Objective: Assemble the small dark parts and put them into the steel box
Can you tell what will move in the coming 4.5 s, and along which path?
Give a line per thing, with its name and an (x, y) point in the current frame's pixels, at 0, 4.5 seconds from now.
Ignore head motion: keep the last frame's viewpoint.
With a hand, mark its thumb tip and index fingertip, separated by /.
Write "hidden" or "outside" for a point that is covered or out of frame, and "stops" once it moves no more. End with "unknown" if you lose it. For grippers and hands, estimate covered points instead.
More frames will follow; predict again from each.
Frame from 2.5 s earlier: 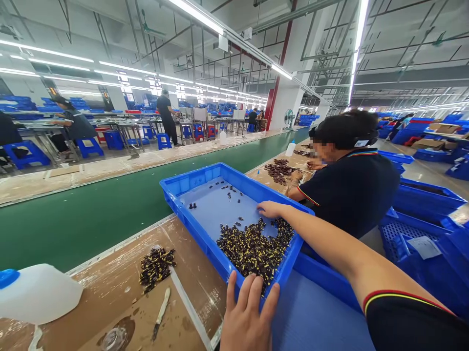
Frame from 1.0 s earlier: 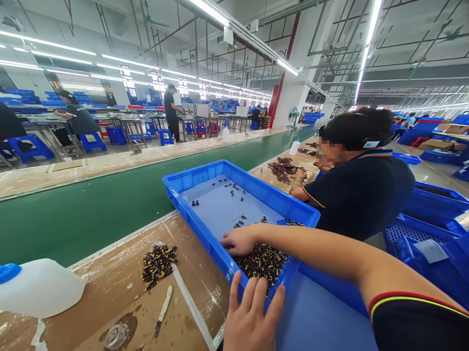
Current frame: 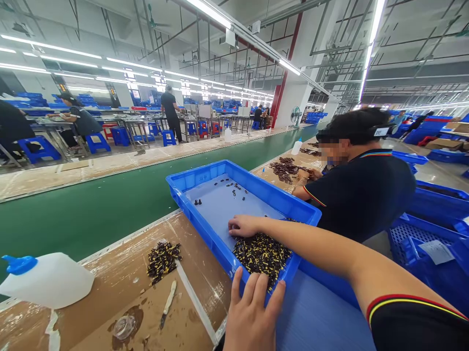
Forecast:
large heap of black and yellow parts: (262, 254) (230, 271)
right hand: (230, 235)/(231, 232) (118, 335)/(118, 347)

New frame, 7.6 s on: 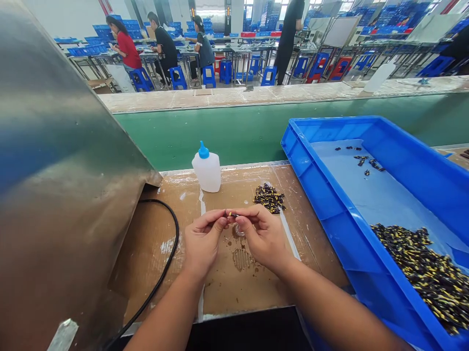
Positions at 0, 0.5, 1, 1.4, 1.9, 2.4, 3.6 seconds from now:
right hand: (236, 218)/(232, 214) (234, 222)/(231, 221) (231, 226)/(230, 225) (232, 226)/(231, 225) (232, 225)/(232, 226) (234, 225)/(231, 226) (236, 225)/(230, 230)

